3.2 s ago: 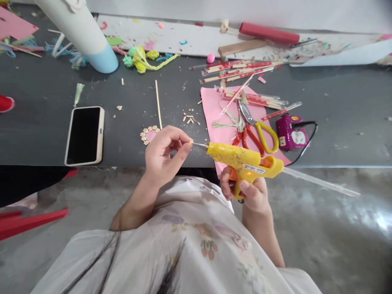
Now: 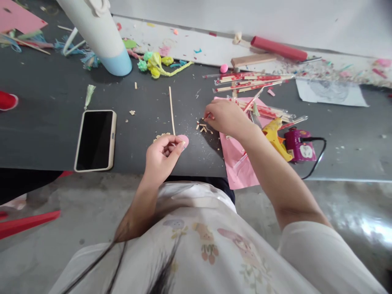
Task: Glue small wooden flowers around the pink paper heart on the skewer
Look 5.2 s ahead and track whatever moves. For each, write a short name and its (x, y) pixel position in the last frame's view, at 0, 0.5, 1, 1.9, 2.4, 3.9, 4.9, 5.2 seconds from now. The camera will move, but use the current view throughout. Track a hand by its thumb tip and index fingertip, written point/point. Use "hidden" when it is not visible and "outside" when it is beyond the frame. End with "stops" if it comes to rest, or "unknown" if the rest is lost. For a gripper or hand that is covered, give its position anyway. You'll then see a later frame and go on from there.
small wooden flower piece: (184, 143) (181, 142) (184, 142) (216, 148) (216, 149) stops
tiny cut wooden piece: hidden hidden (208, 115) (257, 140) (229, 147) (220, 153) (218, 151) (217, 151)
left hand: (186, 143)/(183, 145) (182, 142)/(180, 145) (185, 142)/(184, 143) (216, 151)/(215, 153) (216, 151)/(213, 153) (211, 155)/(215, 156) (209, 153)/(211, 153) (210, 152)/(210, 154)
right hand: (211, 117)/(206, 119) (200, 120)/(201, 120) (207, 115)/(209, 119) (254, 141)/(242, 148) (231, 147)/(229, 150) (220, 158)/(234, 156) (220, 152)/(219, 154) (217, 153)/(219, 155)

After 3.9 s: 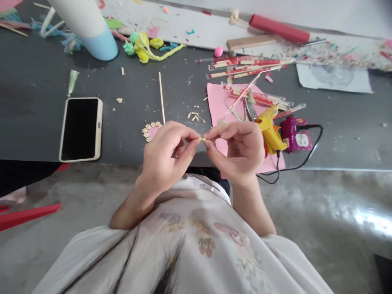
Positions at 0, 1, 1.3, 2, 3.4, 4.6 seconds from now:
small wooden flower piece: (201, 139) (201, 138) (201, 138) (203, 142) (206, 147) (197, 134)
tiny cut wooden piece: (205, 139) (204, 138) (203, 138) (205, 142) (209, 147) hidden
left hand: (196, 141)/(200, 142) (195, 140)/(197, 140) (196, 139)/(196, 141) (199, 141)/(204, 144) (208, 150)/(204, 148) (203, 131)/(196, 143)
right hand: (206, 144)/(218, 141) (206, 139)/(204, 141) (203, 140)/(205, 142) (204, 145)/(207, 145) (207, 148)/(209, 149) (208, 142)/(210, 143)

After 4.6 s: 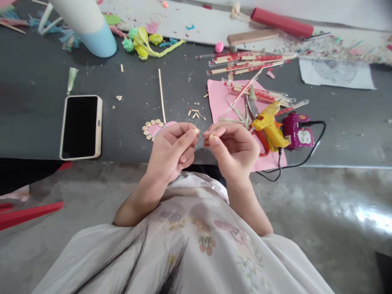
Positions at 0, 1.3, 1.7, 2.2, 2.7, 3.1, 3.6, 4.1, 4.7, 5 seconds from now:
small wooden flower piece: (197, 131) (201, 134) (200, 136) (202, 138) (200, 134) (201, 135) (191, 127) (206, 140) (202, 136) (197, 132)
left hand: (203, 127)/(196, 140) (202, 132)/(198, 136) (201, 135)/(196, 138) (206, 137)/(199, 140) (202, 133)/(195, 137) (205, 135)/(197, 137) (193, 127)/(189, 130) (202, 146)/(206, 145) (201, 137)/(200, 138) (198, 133)/(197, 134)
right hand: (208, 138)/(210, 139) (207, 137)/(203, 139) (205, 138)/(201, 140) (207, 138)/(205, 142) (205, 136)/(201, 137) (206, 135)/(204, 140) (213, 131)/(210, 131) (209, 130)/(207, 129) (213, 132)/(209, 130) (211, 136)/(205, 133)

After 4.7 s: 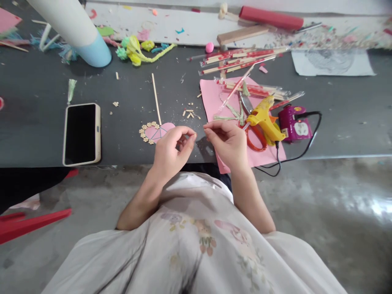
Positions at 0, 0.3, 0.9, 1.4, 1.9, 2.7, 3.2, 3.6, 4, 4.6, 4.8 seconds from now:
yellow hot glue gun: (265, 119) (265, 119) (264, 116) (264, 114) (274, 112) (258, 161) (253, 161) stops
small wooden flower piece: (195, 135) (191, 131) (191, 129) (193, 127) (201, 127) stops
left hand: (195, 136)/(194, 137) (192, 132)/(191, 133) (194, 128)/(191, 131) (196, 127)/(192, 129) (204, 128)/(199, 131) (207, 126)/(202, 128) (203, 129)/(202, 130) stops
right hand: (206, 130)/(203, 129) (206, 135)/(200, 132) (265, 128)/(267, 123) (263, 128)/(272, 114) (265, 129)/(273, 116) (244, 175)/(226, 170) (241, 178)/(225, 174) stops

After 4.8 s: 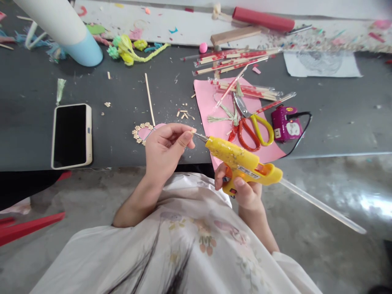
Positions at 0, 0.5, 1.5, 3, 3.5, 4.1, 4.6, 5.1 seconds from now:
yellow hot glue gun: (240, 162) (256, 131) (254, 121) stops
small wooden flower piece: (194, 130) (184, 124) (163, 127) (172, 131) (175, 136) (173, 136) (175, 136) (177, 136)
tiny cut wooden piece: hidden hidden (190, 135) (178, 135) (176, 137) hidden hidden hidden
left hand: (193, 129)/(191, 131) (187, 123)/(184, 124) (165, 126)/(165, 129) (171, 131)/(171, 131) (174, 137)/(173, 135) (171, 137)/(172, 135) (174, 136)/(175, 137) (176, 134)/(177, 142)
right hand: (233, 179)/(219, 177) (245, 145)/(254, 134) (193, 134)/(194, 135) (180, 137)/(183, 138) (179, 140)/(178, 141) (178, 139)/(177, 141) (179, 138)/(178, 140) (184, 140)/(179, 138)

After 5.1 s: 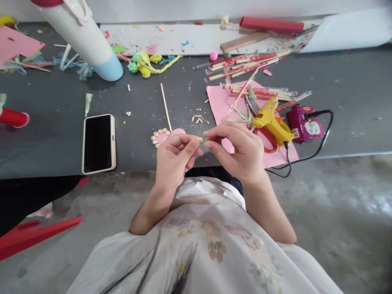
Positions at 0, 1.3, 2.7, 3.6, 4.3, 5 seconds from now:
small wooden flower piece: (200, 139) (204, 138) (204, 137) (208, 140) (208, 141) (202, 141)
left hand: (201, 137)/(199, 144) (206, 136)/(201, 143) (203, 137)/(201, 138) (211, 139)/(206, 142) (210, 140)/(206, 143) (208, 140)/(203, 143)

